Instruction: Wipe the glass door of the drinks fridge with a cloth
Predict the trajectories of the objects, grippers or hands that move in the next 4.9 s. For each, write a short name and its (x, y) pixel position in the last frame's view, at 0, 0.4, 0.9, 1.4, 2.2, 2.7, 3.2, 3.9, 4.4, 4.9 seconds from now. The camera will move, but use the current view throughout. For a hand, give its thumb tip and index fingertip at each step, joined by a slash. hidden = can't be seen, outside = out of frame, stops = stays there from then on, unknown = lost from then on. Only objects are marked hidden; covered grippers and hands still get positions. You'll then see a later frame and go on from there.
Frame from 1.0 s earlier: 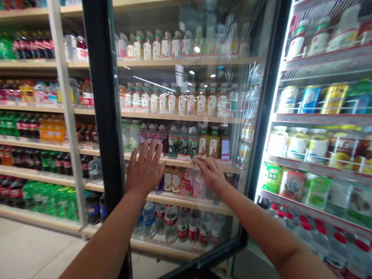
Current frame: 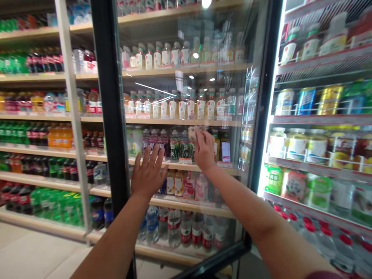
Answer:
small crumpled whitish cloth: (194, 134) (187, 127) (142, 124) (128, 106) (204, 131) (237, 150) (243, 166) (228, 176) (216, 165) (202, 173)
left hand: (167, 166)/(164, 149) (167, 166)/(164, 149) (167, 166)/(164, 150) (167, 167)/(164, 150) (168, 167)/(164, 151) (169, 168)/(165, 151) (165, 176)/(162, 160) (164, 181)/(161, 165) stops
right hand: (197, 145)/(192, 132) (190, 138)/(184, 124) (161, 122)/(145, 112) (146, 118)/(126, 105) (207, 141)/(202, 130) (234, 157)/(236, 147) (242, 170)/(243, 162) (231, 184)/(227, 174) (219, 176)/(217, 165) (206, 184)/(202, 174)

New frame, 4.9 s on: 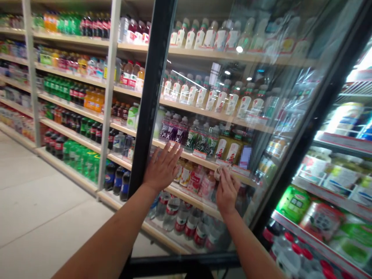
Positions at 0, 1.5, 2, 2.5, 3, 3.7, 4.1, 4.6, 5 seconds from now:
small crumpled whitish cloth: (220, 172) (158, 229) (188, 194) (210, 161) (182, 148) (209, 125) (210, 125) (231, 150) (255, 156)
left hand: (179, 165)/(182, 149) (173, 178)/(176, 165) (173, 180)/(175, 166) (173, 180)/(175, 167) (169, 196)/(170, 184) stops
right hand: (221, 184)/(221, 173) (160, 233)/(155, 229) (191, 205)/(183, 197) (212, 176)/(211, 163) (189, 159)/(182, 145) (211, 142)/(210, 124) (212, 140)/(209, 123) (230, 161)/(231, 149) (250, 164)/(258, 154)

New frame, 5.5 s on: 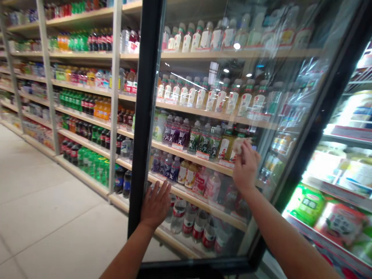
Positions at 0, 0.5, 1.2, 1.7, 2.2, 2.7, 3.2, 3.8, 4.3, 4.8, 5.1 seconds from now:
small crumpled whitish cloth: (240, 146) (164, 153) (163, 164) (185, 121) (185, 122) (198, 141) (209, 198) (233, 184) (225, 186) (218, 173) (201, 119)
left hand: (170, 196)/(170, 185) (168, 194)/(167, 185) (169, 180)/(181, 168) (182, 134)/(189, 125) (182, 135)/(189, 124) (191, 149)/(202, 141) (205, 219)/(213, 208) (191, 148)/(188, 128) stops
right hand: (242, 154)/(241, 141) (169, 164)/(159, 154) (216, 187)/(218, 175) (215, 189)/(219, 178) (215, 189)/(219, 178) (216, 189)/(219, 178) (210, 208)/(211, 194) (232, 185)/(233, 177) (227, 193)/(227, 184) (217, 182)/(214, 172) (203, 132)/(194, 114)

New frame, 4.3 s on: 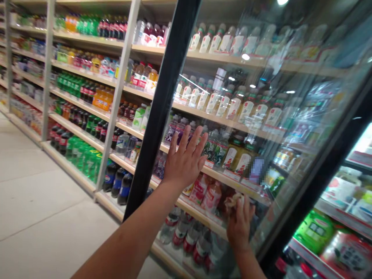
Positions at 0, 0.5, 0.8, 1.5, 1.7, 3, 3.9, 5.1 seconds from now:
small crumpled whitish cloth: (234, 202) (230, 188) (224, 126) (235, 79) (205, 88) (270, 135) (267, 179) (214, 102)
right hand: (234, 210)/(238, 202) (227, 197)/(227, 187) (223, 141)/(220, 120) (232, 91)/(238, 57) (218, 97)/(217, 65) (269, 147)/(277, 127) (265, 186)/(271, 173) (221, 114)/(214, 86)

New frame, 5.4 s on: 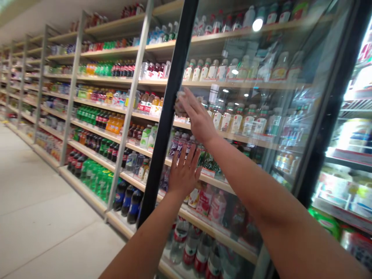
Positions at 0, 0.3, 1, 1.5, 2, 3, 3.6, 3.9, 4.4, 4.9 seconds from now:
small crumpled whitish cloth: (181, 103) (249, 88) (236, 106) (213, 110) (189, 101) (229, 120) (208, 137) (219, 134) (213, 163) (215, 143)
right hand: (191, 114)/(175, 95) (253, 93)/(253, 78) (229, 116)/(237, 98) (218, 121)/(211, 105) (200, 112)/(187, 95) (228, 133)/(224, 117) (215, 145)/(205, 134) (225, 145)/(225, 128) (219, 173)/(226, 159) (216, 181)/(224, 167)

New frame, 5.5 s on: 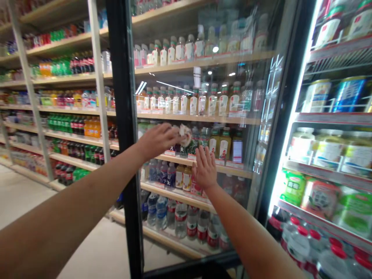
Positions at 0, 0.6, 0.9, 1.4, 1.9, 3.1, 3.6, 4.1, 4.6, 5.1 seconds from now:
small crumpled whitish cloth: (184, 136) (162, 104) (172, 134) (170, 128) (176, 124) (160, 117) (155, 115) (160, 114) (162, 127) (174, 148)
left hand: (173, 136)/(184, 136) (157, 116)/(162, 106) (162, 138)/(171, 134) (156, 137)/(171, 130) (169, 131)/(171, 117) (154, 126)/(166, 120) (149, 125)/(164, 117) (152, 124)/(165, 115) (151, 136)/(165, 128) (165, 149)/(177, 145)

